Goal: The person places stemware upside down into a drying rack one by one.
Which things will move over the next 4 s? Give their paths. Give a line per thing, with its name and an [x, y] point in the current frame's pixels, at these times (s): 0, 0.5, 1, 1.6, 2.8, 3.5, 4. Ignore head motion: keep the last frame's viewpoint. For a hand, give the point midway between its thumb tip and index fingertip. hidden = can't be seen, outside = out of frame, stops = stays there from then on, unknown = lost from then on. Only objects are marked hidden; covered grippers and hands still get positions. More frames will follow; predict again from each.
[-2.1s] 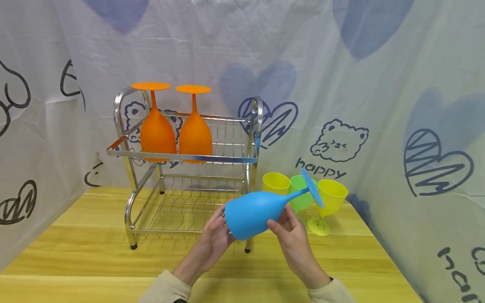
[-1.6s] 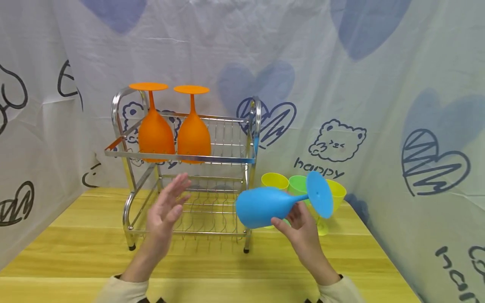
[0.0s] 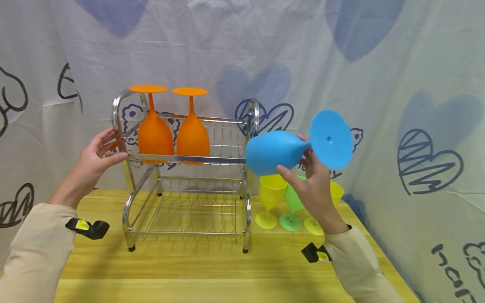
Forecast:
blue plastic goblet: [280, 152] [262, 138] [245, 130] [228, 127] [224, 135] stops
right hand: [283, 151] [268, 140] [250, 130] [229, 123] [225, 129] [227, 131] [276, 139]

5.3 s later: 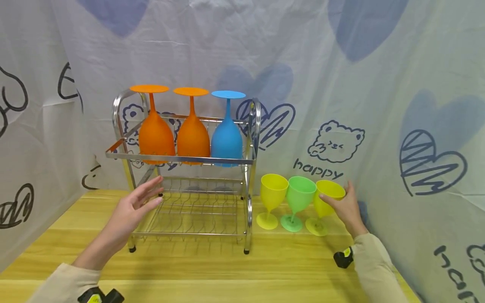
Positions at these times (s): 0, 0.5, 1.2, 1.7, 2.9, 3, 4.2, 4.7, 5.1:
yellow plastic goblet: [327, 200] [327, 200] [332, 200] [326, 199] [281, 220] [276, 222] [270, 222] [255, 210] [259, 215]
left hand: [164, 185] [177, 192] [182, 197] [187, 202] [241, 215] [247, 216] [250, 216] [231, 206] [234, 209]
right hand: [330, 185] [322, 196] [329, 199] [323, 197] [278, 218] [274, 220] [264, 224] [269, 213] [263, 208]

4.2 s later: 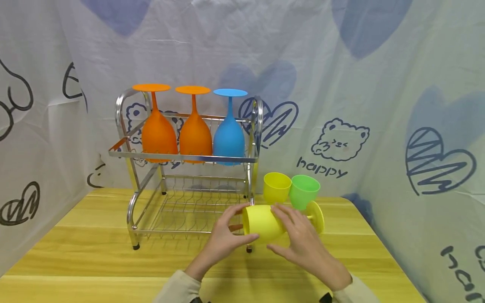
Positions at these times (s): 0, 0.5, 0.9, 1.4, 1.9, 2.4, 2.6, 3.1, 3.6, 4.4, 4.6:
yellow plastic goblet: [271, 221] [256, 209] [259, 214] [257, 216] [236, 213] [207, 207] [197, 207] [178, 206] [166, 207] [159, 209] [159, 209]
left hand: [252, 215] [233, 205] [236, 208] [233, 210] [186, 195] [146, 195] [141, 196] stops
right hand: [267, 223] [271, 212] [265, 207] [262, 210] [241, 207] [210, 203] [199, 203] [177, 201] [168, 200] stops

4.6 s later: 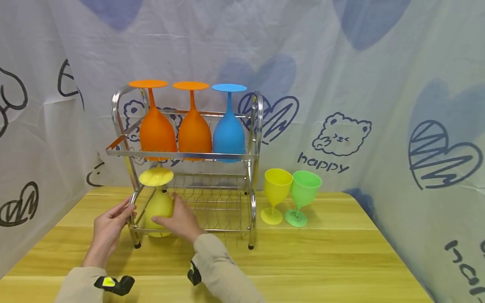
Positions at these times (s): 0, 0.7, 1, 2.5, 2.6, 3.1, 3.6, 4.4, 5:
green plastic goblet: [305, 190] [305, 190] [305, 190] [305, 190] [304, 190] [307, 193] [307, 191] [279, 206] [266, 215]
left hand: [137, 197] [135, 199] [131, 201] [191, 210] [194, 211] [200, 214] [208, 207] [230, 206] [246, 210]
right hand: [166, 201] [193, 201] [222, 200] [307, 187] [304, 188] [306, 190] [307, 188] [278, 201] [264, 212]

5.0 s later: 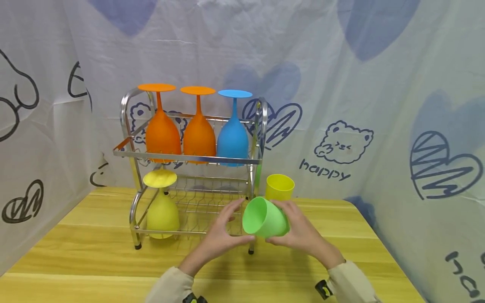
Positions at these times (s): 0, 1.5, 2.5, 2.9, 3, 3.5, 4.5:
green plastic goblet: [268, 219] [254, 212] [245, 218] [231, 211] [228, 208] [217, 208] [194, 211]
left hand: [248, 214] [229, 209] [187, 208] [132, 200] [130, 201] [133, 204] [139, 202]
right hand: [266, 217] [269, 210] [251, 211] [234, 206] [230, 204] [215, 199] [195, 200]

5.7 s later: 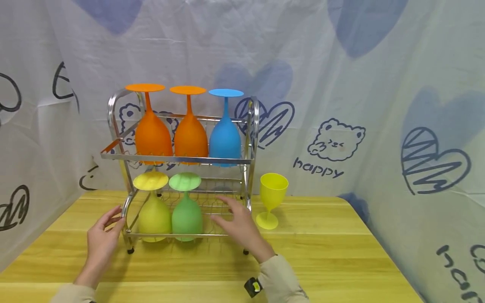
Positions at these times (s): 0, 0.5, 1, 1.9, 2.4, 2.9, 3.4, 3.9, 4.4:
yellow plastic goblet: [273, 193] [273, 193] [273, 193] [273, 192] [277, 201] [277, 211] [270, 222] [269, 227] [268, 232]
left hand: [127, 208] [131, 211] [160, 210] [192, 216] [192, 216] [200, 217] [223, 217] [246, 222] [259, 223]
right hand: [214, 202] [252, 199] [281, 192] [271, 192] [276, 200] [275, 209] [270, 219] [270, 224] [267, 229]

